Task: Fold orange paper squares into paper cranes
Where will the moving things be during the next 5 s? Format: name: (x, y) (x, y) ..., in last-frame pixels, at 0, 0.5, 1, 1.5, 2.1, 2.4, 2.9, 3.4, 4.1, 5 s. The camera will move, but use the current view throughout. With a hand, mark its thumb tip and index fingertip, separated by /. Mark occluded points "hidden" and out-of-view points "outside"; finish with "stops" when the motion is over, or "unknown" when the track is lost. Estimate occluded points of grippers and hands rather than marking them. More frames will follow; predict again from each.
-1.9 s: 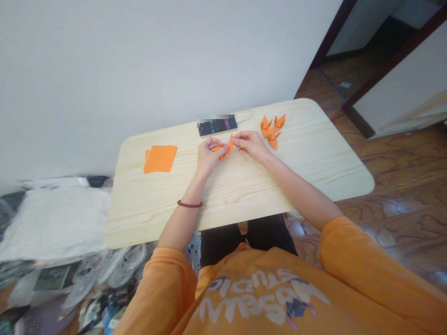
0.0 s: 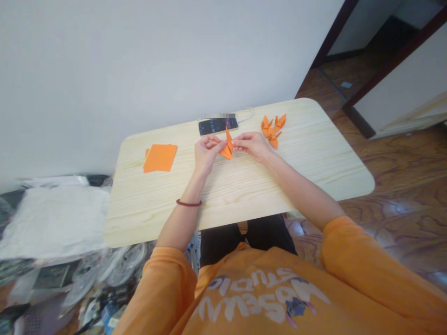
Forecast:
partly folded orange paper crane: (228, 148) (228, 148) (228, 147) (229, 152) (235, 159) (226, 150) (225, 150) (224, 146) (223, 146) (218, 143)
left hand: (228, 142)/(219, 142) (228, 142)/(219, 143) (228, 143)/(221, 144) (231, 148)/(222, 146) (237, 158)/(230, 153) (229, 147)/(219, 145) (230, 145)/(224, 141) (225, 138)/(220, 139) (225, 139)/(221, 139) (215, 135)/(210, 138)
right hand: (229, 143)/(233, 142) (228, 143)/(234, 142) (228, 142)/(234, 141) (228, 143)/(232, 142) (233, 135)/(239, 139) (229, 139)/(231, 142) (226, 144)/(231, 144) (225, 142)/(228, 146) (224, 144)/(230, 150) (228, 148)/(230, 151)

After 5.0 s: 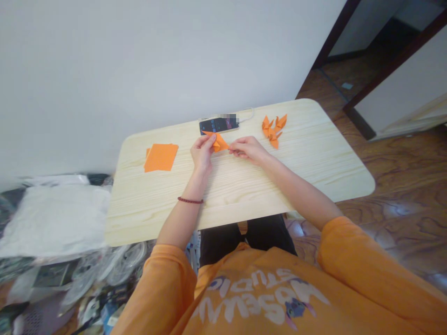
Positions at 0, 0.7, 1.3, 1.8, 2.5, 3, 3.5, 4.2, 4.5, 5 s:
partly folded orange paper crane: (219, 142) (227, 147) (227, 148) (220, 143) (215, 141) (223, 142) (232, 140) stops
left hand: (216, 135)/(211, 138) (229, 140)/(222, 141) (226, 139)/(222, 141) (214, 135)/(211, 138) (209, 134)/(206, 137) (219, 136)/(211, 138) (228, 140)/(225, 138) (229, 140)/(224, 141) (230, 142)/(227, 141) (232, 142)/(228, 139)
right hand: (229, 147)/(230, 151) (229, 140)/(233, 143) (230, 144)/(232, 146) (231, 147)/(232, 150) (230, 145)/(233, 148) (229, 141)/(232, 142) (234, 132)/(237, 132) (232, 138)/(235, 136) stops

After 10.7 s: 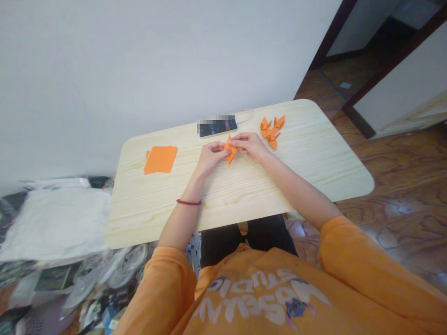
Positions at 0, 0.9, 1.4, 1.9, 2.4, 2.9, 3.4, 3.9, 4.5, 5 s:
right hand: (226, 143)/(231, 142) (229, 141)/(231, 143) (228, 137)/(237, 143) (230, 135)/(231, 139) (231, 134)/(232, 139) (230, 132)/(232, 141) (227, 137)/(237, 144) (227, 140)/(234, 145) (226, 144)/(232, 146) (226, 147)/(230, 147)

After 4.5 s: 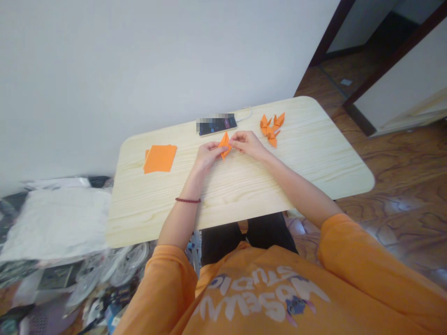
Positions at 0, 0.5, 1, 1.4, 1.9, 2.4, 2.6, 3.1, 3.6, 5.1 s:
left hand: (230, 148)/(226, 147) (229, 145)/(224, 145) (229, 150)/(224, 150) (231, 155)/(226, 154) (231, 157)/(227, 156) (227, 141)/(224, 142) (226, 140)/(223, 142) (227, 140)/(224, 142) (228, 141)/(224, 142) (222, 138)/(217, 142)
right hand: (225, 143)/(232, 145) (225, 145)/(230, 145) (228, 148)/(229, 151) (229, 147)/(230, 150) (234, 135)/(236, 139) (225, 142)/(230, 146) (225, 143)/(229, 147) (226, 146)/(229, 149) (226, 144)/(231, 145) (225, 151)/(228, 154)

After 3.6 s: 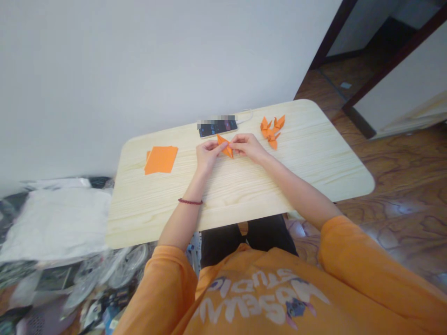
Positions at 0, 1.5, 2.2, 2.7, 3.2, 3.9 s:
partly folded orange paper crane: (225, 146) (220, 145) (218, 143) stops
left hand: (229, 143)/(224, 144) (223, 140)/(218, 144) (219, 137)/(214, 143) (212, 135)/(207, 141) (220, 137)/(215, 142) (214, 137)/(210, 143)
right hand: (227, 146)/(232, 147) (226, 153)/(228, 156) stops

